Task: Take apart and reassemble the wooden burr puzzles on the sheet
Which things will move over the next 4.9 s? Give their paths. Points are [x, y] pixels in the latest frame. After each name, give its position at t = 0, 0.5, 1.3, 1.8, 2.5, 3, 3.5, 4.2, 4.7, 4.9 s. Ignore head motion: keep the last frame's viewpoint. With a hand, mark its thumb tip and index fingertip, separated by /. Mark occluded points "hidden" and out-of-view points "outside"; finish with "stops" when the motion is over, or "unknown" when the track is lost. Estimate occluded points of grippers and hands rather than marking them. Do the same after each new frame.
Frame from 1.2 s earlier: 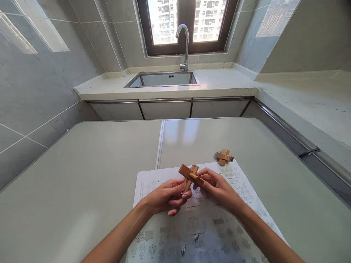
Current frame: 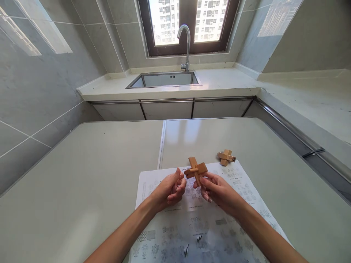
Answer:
dark wooden cross puzzle: [196, 170] [208, 160] [207, 155] stops
left hand: [182, 168]/[179, 188] [180, 168]/[181, 180] [172, 174]/[161, 182] [164, 169]/[151, 176] [136, 157]/[127, 167] [143, 161]/[133, 166] [148, 165]/[137, 166] [149, 168]/[139, 167] stops
right hand: [200, 177]/[194, 179] [211, 165]/[210, 167] [206, 178]/[219, 188] [210, 176]/[225, 185] [217, 174]/[227, 184] [219, 171]/[227, 186] [226, 166]/[232, 182] [281, 140]/[286, 166] [242, 133]/[249, 136] [224, 161]/[223, 138]

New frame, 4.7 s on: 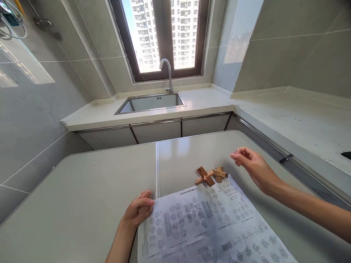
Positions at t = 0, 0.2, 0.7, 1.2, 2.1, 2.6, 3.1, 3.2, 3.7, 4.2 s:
light wooden burr puzzle: [220, 175] [220, 175] [219, 173] [214, 178] [204, 189] [187, 202] [181, 198] [182, 200] [188, 209] [184, 202]
left hand: [152, 202]/[140, 201] [152, 202]/[140, 200] [153, 201]/[141, 200] [155, 200]/[142, 199] [178, 200]/[179, 200] [184, 207]/[192, 199] [185, 208]/[181, 187] [186, 212]/[182, 188] [194, 226]/[187, 195] [194, 213]/[181, 191]
right hand: [232, 155]/[238, 157] [222, 181]/[217, 158] [223, 187]/[214, 177] [220, 180]/[220, 179] [209, 199]/[202, 189] [186, 210]/[179, 204] [190, 200]/[189, 200] [190, 204]/[187, 211] [190, 215]/[186, 219] [190, 209]/[188, 208]

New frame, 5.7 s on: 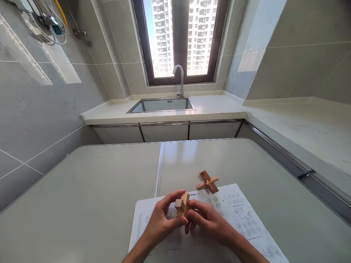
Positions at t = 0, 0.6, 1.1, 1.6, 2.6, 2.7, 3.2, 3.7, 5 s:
light wooden burr puzzle: [182, 205] [183, 210] [171, 209] [180, 205] [178, 205] [177, 204] [182, 204] [148, 211] [144, 212]
left hand: [189, 222]/[185, 193] [193, 233]/[185, 197] [171, 229]/[165, 202] [178, 228]/[173, 200] [179, 235]/[178, 194] [180, 232]/[177, 194] [195, 224]/[189, 198] [160, 226]/[156, 202] [128, 239]/[130, 234]
right hand: [188, 212]/[182, 218] [181, 223]/[185, 225] [185, 214]/[182, 209] [209, 213]/[209, 215] [202, 240]/[196, 222] [211, 254]/[203, 234] outside/[226, 261] outside outside

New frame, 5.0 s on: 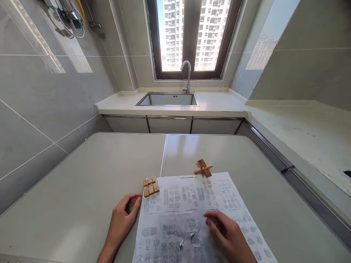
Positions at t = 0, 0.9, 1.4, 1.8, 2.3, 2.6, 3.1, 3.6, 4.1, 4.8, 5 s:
dark wooden cross puzzle: [204, 169] [196, 167] [189, 187] [187, 183] [187, 183] [190, 182] [185, 173] [180, 173] [186, 177] [192, 182] [193, 182]
left hand: [141, 199]/[141, 198] [138, 198]/[139, 197] [191, 206]/[190, 173] [193, 199]/[188, 173] [194, 201]/[188, 176] [194, 200]/[188, 174] [187, 183]/[186, 170] [175, 176]/[185, 170] [185, 182]/[191, 175] [194, 196]/[198, 183] [193, 196]/[198, 182]
right hand: [208, 219]/[205, 219] [199, 170]/[202, 178] [195, 184]/[200, 193] [194, 178]/[191, 182] [195, 177]/[192, 180] [198, 175]/[195, 177] [201, 172]/[201, 175] [193, 181]/[193, 183] [195, 186]/[195, 172] [192, 186]/[189, 179] [194, 185]/[190, 179]

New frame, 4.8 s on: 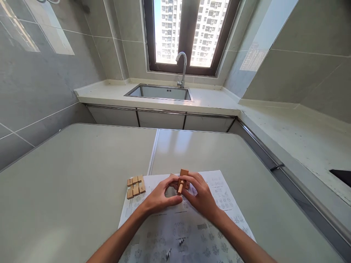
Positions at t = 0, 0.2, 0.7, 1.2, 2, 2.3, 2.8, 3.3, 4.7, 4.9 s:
dark wooden cross puzzle: [182, 182] [183, 183] [184, 184] [183, 186] [185, 186] [185, 187] [172, 180] [184, 181] [183, 186] [183, 186]
left hand: [185, 199]/[189, 184] [183, 200]/[189, 182] [183, 185]/[191, 187] [182, 184]/[190, 188] [181, 184]/[186, 193] [181, 187]/[186, 194] [176, 177]/[179, 186] [182, 189]/[184, 189] [188, 201]/[183, 202] [187, 200]/[184, 201]
right hand: [183, 186]/[179, 179] [184, 186]/[181, 179] [186, 187]/[179, 180] [186, 187]/[178, 182] [182, 190]/[179, 183] [182, 193]/[178, 186] [190, 178]/[188, 174] [193, 174]/[191, 181] [190, 177]/[188, 176] [191, 177]/[188, 176]

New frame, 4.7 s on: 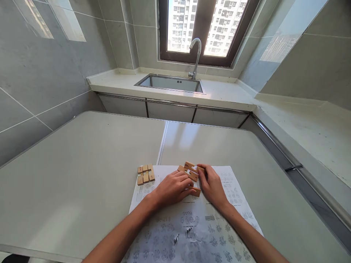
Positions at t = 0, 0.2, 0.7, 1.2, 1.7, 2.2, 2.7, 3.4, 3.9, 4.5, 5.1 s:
dark wooden cross puzzle: [191, 176] [191, 176] [194, 182] [192, 185] [186, 178] [181, 174] [161, 159] [165, 166] stops
left hand: [196, 191]/[190, 192] [195, 190]/[191, 191] [193, 188]/[191, 186] [198, 202]/[199, 179] [193, 187]/[189, 168] [182, 173]/[185, 164] [174, 168]/[180, 161] [188, 184]/[197, 182] stops
right hand: [199, 168]/[196, 168] [199, 169]/[196, 168] [198, 171]/[193, 171] [197, 171]/[193, 170] [199, 171]/[197, 167] [198, 173]/[195, 169] [197, 173]/[194, 171] [195, 173]/[193, 175] stops

